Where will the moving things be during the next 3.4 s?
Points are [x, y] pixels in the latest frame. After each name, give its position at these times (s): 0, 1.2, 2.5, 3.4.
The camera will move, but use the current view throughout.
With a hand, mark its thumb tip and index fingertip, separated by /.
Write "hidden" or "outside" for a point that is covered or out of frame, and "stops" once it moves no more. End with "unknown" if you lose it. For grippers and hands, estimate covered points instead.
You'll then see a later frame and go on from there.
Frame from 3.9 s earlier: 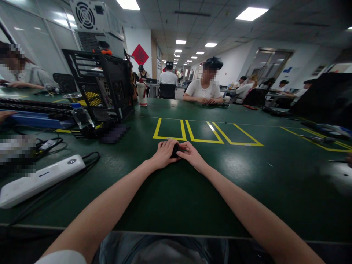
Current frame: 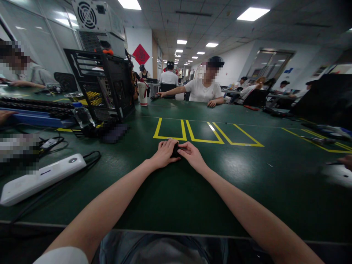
black computer mouse: [175, 150] [176, 150] [176, 150] [176, 143]
left hand: [179, 158]/[180, 144] [179, 157]/[180, 144] [178, 158]/[179, 144] [182, 148]/[177, 136]

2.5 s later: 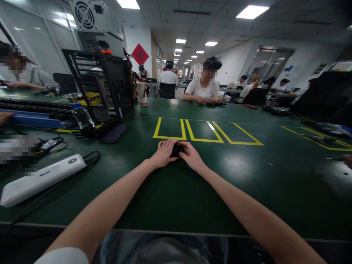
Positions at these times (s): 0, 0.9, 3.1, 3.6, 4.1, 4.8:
black computer mouse: [175, 150] [175, 142] hidden hidden [99, 177] [176, 149]
left hand: [178, 157]/[179, 143] [182, 147]/[176, 136] unknown

